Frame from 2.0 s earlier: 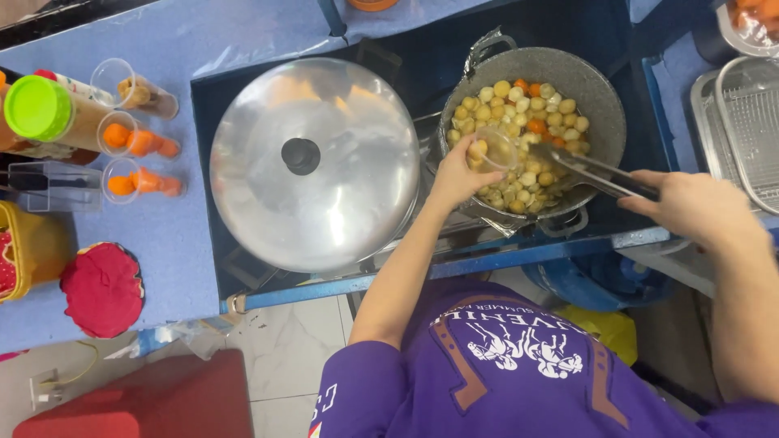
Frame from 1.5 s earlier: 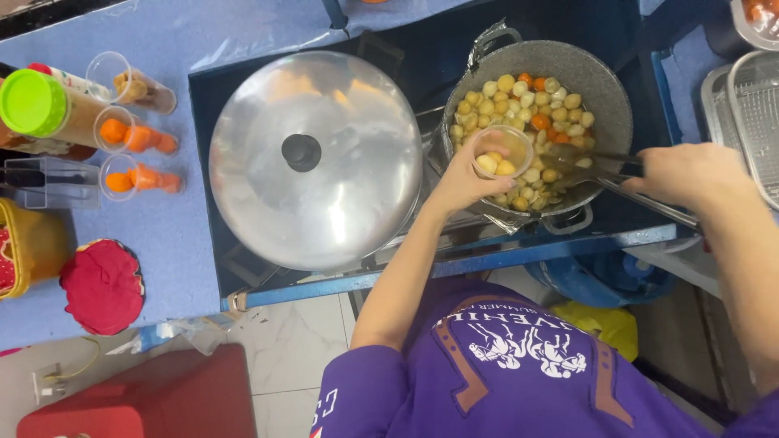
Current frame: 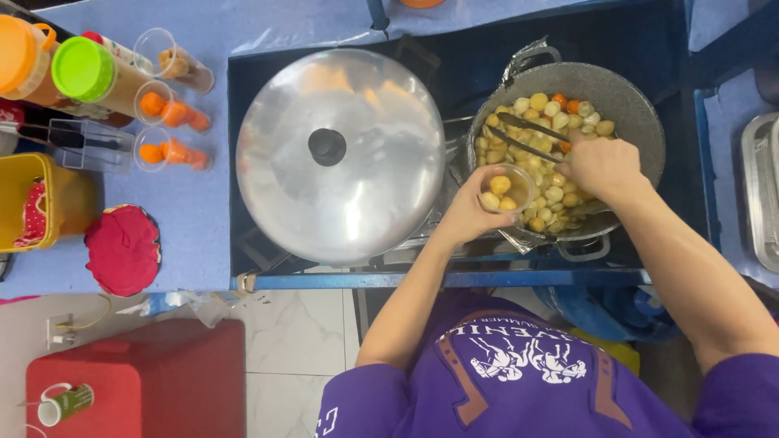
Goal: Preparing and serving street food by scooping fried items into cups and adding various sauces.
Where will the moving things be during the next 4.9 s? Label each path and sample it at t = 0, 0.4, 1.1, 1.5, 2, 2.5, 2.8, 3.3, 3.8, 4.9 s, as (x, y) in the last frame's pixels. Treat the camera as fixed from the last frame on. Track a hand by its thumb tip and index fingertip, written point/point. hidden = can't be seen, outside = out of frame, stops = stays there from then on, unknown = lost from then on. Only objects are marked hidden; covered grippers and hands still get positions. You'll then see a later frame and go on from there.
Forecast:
clear plastic cup for fried balls: (505, 191) (498, 186) (489, 198) (497, 211) (500, 207) (548, 251) (717, 347) outside outside outside
long metal tongs: (536, 137) (607, 182) (591, 157) (573, 149) (618, 237) outside outside outside stops
left hand: (515, 220)/(508, 174) (504, 212)/(495, 172) (503, 221)/(495, 176) (508, 229)/(502, 186) (505, 227)/(505, 176) (543, 267)/(559, 222) (646, 333)/(689, 282) outside outside outside
right hand: (559, 165)/(580, 148) (652, 226)/(657, 187) (609, 184)/(627, 161) (588, 180)/(615, 172) (649, 287)/(666, 252) outside outside outside outside outside

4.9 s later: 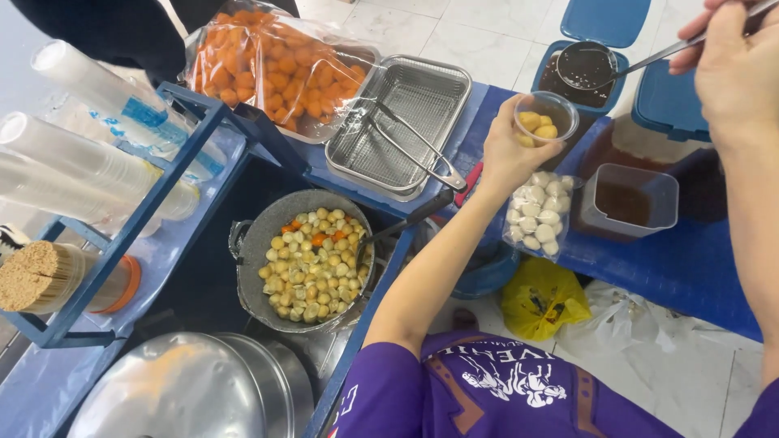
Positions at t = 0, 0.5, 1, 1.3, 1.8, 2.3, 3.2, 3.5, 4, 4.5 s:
clear plastic cup for fried balls: (543, 122) (542, 120) (544, 121) (545, 122) (544, 122) (508, 95) (496, 112) (494, 109) (484, 113) (484, 113)
metal sauce ladle: (645, 61) (589, 88) (608, 72) (635, 59) (587, 119) (707, 163) (679, 217) stops
blue hinged sauce container lid: (606, 17) (606, 17) (606, 17) (606, 17) (606, 17) (606, 17) (606, 17) outside (577, 76) (577, 76)
left hand: (560, 146)/(532, 101) (561, 145)/(532, 102) (560, 145)/(532, 102) (561, 145)/(533, 103) (563, 148)/(537, 105) (545, 112)/(505, 79) (502, 125)/(483, 94) (500, 134)/(471, 77) (274, 263)/(229, 251) (395, 387)/(389, 355)
right hand: (731, 2)/(701, 10) (607, 146)/(597, 132) (646, 52)/(629, 56) (723, 6)/(701, 6) (606, 198)/(593, 187) (742, 182)/(733, 157) (734, 17)/outside outside unknown

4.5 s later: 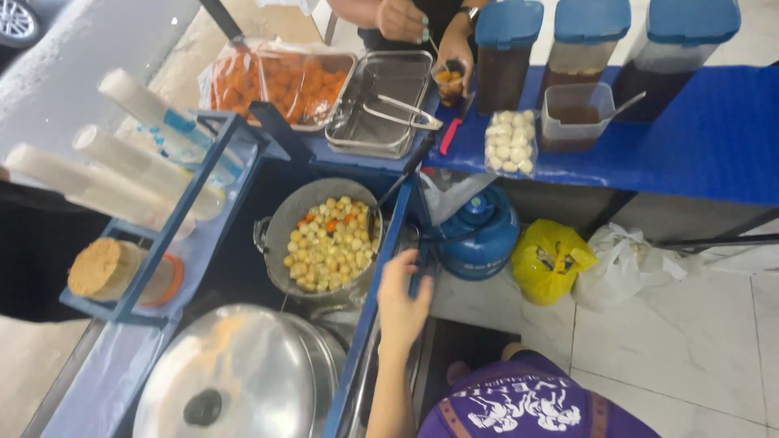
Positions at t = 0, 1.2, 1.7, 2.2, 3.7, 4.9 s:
left hand: (421, 286)/(411, 258) outside outside outside outside outside

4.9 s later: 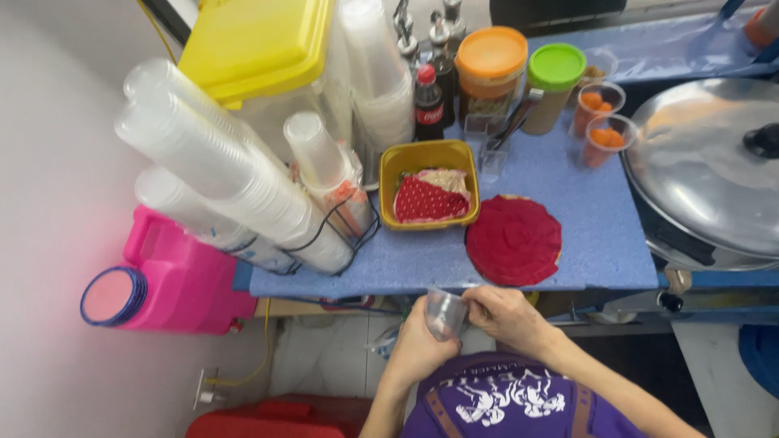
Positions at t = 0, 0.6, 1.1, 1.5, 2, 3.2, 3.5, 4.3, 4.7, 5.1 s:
large metal steamer lid with black knob: (724, 164) (724, 164) (724, 164) (724, 164) (724, 164) (678, 296) (667, 327) (632, 323) stops
clear plastic cup for dumplings: (444, 314) (396, 321) (395, 288) (328, 324) (322, 309) (537, 244) (537, 244) (557, 246) (534, 232) (525, 212)
empty clear plastic cup: (447, 307) (570, 191) (442, 264) (321, 115) hidden hidden hidden hidden hidden hidden
short metal tongs with black grips: (515, 120) (515, 120) (515, 120) (515, 120) (515, 120) (515, 120) (515, 120) (515, 120) (523, 109) outside
left hand: (456, 343)/(446, 303) (413, 341)/(401, 298) (411, 310)/(403, 254) (357, 343)/(338, 286) (358, 319)/(326, 284) (554, 269)/(539, 239) (555, 270)/(543, 240) (566, 265)/(550, 237) (551, 250)/(534, 233) (552, 229)/(531, 214)
right hand: (470, 302)/(466, 301) (588, 194)/(613, 140) (437, 296)/(412, 241) (313, 167)/(322, 123) (742, 123)/(757, 98) unknown

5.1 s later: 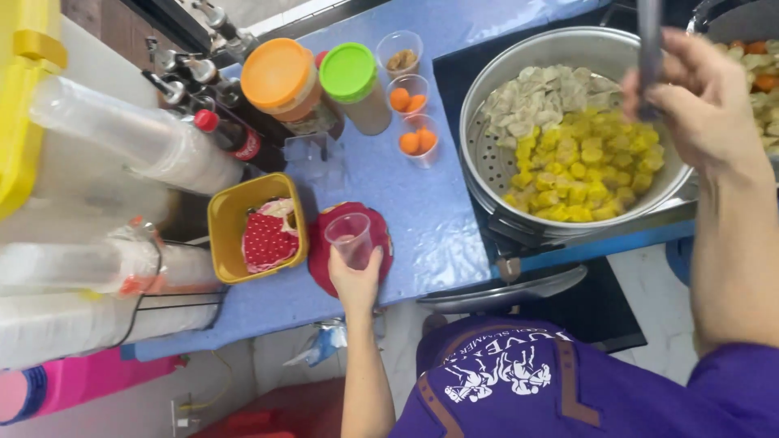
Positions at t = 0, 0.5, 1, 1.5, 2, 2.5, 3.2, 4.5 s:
clear plastic cup for dumplings: (349, 238) (468, 193) (503, 157) (541, 142) (492, 147) (515, 152) (492, 155) (426, 211)
short metal tongs with black grips: (649, 58) (599, 122) (595, 134) (644, 112) (551, 191) (619, 122) (565, 128) (566, 88)
left hand: (379, 248)/(357, 238) (490, 218)/(459, 195) (503, 186)/(488, 147) (544, 171)/(537, 136) (496, 176)/(482, 141) (527, 177)/(518, 148) (500, 178)/(484, 143) (452, 225)/(426, 194)
right hand: (645, 92)/(637, 47) (619, 140)/(610, 126) (616, 138)/(618, 147) (672, 140)/(654, 113) (567, 184)/(560, 183) (642, 139)/(626, 112) (561, 136)/(558, 129) (582, 98)/(587, 88)

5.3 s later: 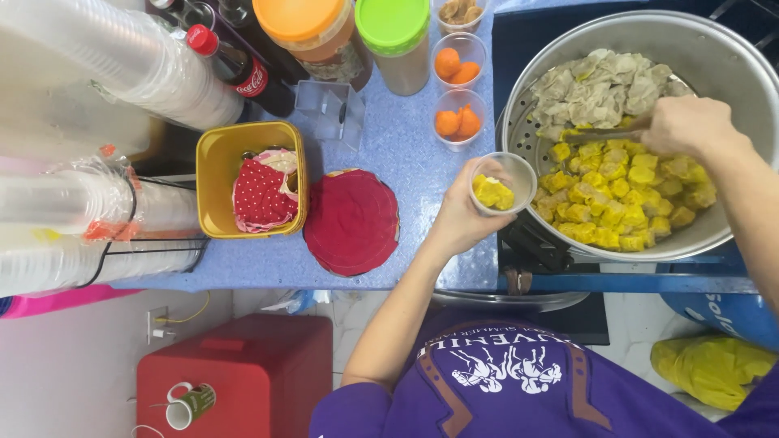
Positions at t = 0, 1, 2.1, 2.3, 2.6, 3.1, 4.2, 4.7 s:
large metal steamer lid with black knob: (511, 302) (511, 302) (511, 302) (511, 302) (511, 302) (511, 302) (613, 366) outside
clear plastic cup for dumplings: (500, 186) (555, 206) (335, 277) (352, 279) (347, 290) (307, 256) (297, 246) (372, 251)
short metal tongs with black grips: (605, 134) (663, 217) (620, 171) (581, 163) (670, 189) (737, 365) (647, 411) outside
left hand: (514, 213)/(502, 168) (563, 235)/(562, 184) (374, 291)/(346, 260) (395, 292)/(355, 256) (387, 297)/(357, 267) (349, 275)/(326, 241) (332, 271)/(318, 234) (405, 277)/(386, 233)
right hand: (638, 136)/(641, 139) (718, 237)/(701, 194) (651, 195)/(659, 198) (595, 183)/(611, 178) (691, 211)/(697, 204) (680, 349)/(675, 355) (606, 374)/(608, 382) outside

